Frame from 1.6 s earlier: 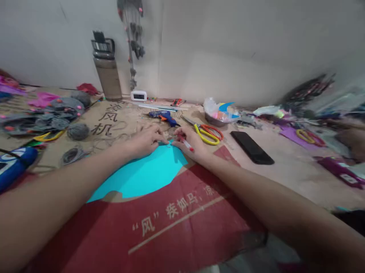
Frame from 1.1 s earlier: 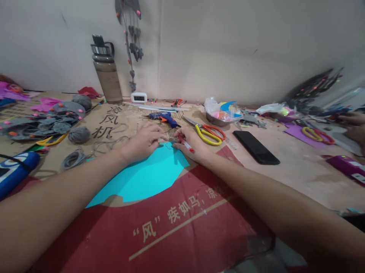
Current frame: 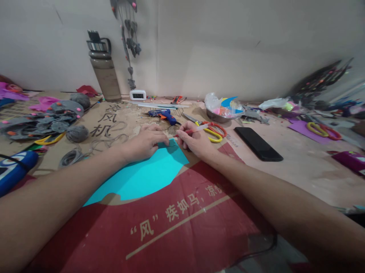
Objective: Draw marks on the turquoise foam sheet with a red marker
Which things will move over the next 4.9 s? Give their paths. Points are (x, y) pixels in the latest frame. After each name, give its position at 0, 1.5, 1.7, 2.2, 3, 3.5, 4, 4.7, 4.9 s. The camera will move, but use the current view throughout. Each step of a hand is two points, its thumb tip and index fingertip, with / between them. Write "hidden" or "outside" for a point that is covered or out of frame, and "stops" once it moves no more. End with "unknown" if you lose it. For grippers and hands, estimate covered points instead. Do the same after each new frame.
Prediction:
right hand: (177, 131)/(181, 134) (172, 139)/(176, 143) (172, 139)/(176, 143) (172, 138)/(177, 142) (175, 137)/(179, 141) (175, 136)/(179, 140) (176, 135)/(180, 140) stops

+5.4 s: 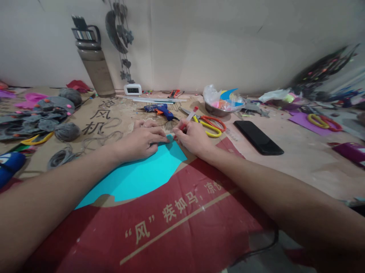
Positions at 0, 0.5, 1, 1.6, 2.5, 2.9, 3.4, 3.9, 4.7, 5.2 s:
right hand: (174, 129)/(178, 135) (173, 129)/(178, 134) (172, 129)/(176, 134) (172, 128)/(176, 134) (172, 127)/(176, 133) (170, 128)/(174, 132) (169, 129)/(172, 133) stops

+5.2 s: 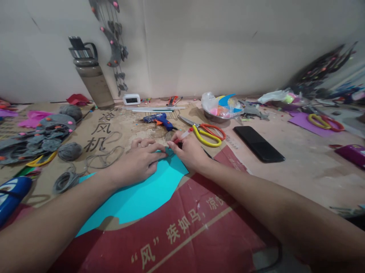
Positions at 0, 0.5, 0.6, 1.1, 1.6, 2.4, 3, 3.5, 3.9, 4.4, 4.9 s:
red and clear marker pen: (182, 137) (180, 136) (179, 136) (178, 135) (178, 135) (177, 133) (176, 134) (176, 134) (176, 134) (183, 133) (179, 147)

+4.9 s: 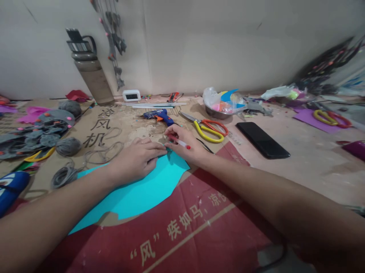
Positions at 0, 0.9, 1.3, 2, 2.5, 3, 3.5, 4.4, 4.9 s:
red and clear marker pen: (180, 142) (179, 145) (187, 127) (182, 128) (180, 129) (180, 129) (178, 130) stops
right hand: (167, 144)/(167, 136) (166, 145)/(167, 138) (172, 128)/(172, 133) (167, 134)/(169, 140) (165, 137)/(168, 141) (165, 137)/(167, 140) (164, 138)/(165, 141) stops

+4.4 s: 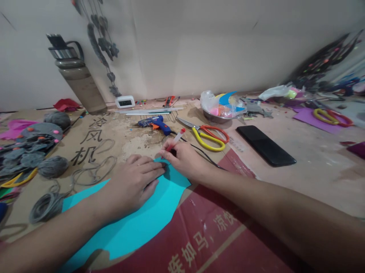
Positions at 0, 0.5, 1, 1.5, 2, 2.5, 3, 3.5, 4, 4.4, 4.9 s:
red and clear marker pen: (175, 140) (175, 141) (185, 139) (182, 157) (178, 163) (179, 163) (191, 147) (186, 156) (186, 155) (186, 156) (188, 152)
turquoise foam sheet: (128, 221) (128, 222) (129, 219) (132, 219) (135, 203) stops
small gray felt template: (165, 168) (165, 168) (165, 166) (163, 167) (159, 155) (167, 157) (159, 160) stops
left hand: (159, 179)/(167, 173) (158, 179)/(167, 173) (158, 179)/(168, 172) (158, 179)/(167, 172) (150, 159)/(160, 157) (154, 159)/(166, 161) (150, 160)/(167, 161) stops
right hand: (161, 151)/(163, 155) (160, 153)/(162, 156) (166, 144)/(165, 146) (166, 161)/(167, 151) (166, 161)/(169, 152) (166, 161)/(169, 152) (175, 144)/(176, 145) (171, 161)/(171, 148) (171, 161)/(171, 151) (171, 162)/(171, 151) (171, 151)/(172, 149)

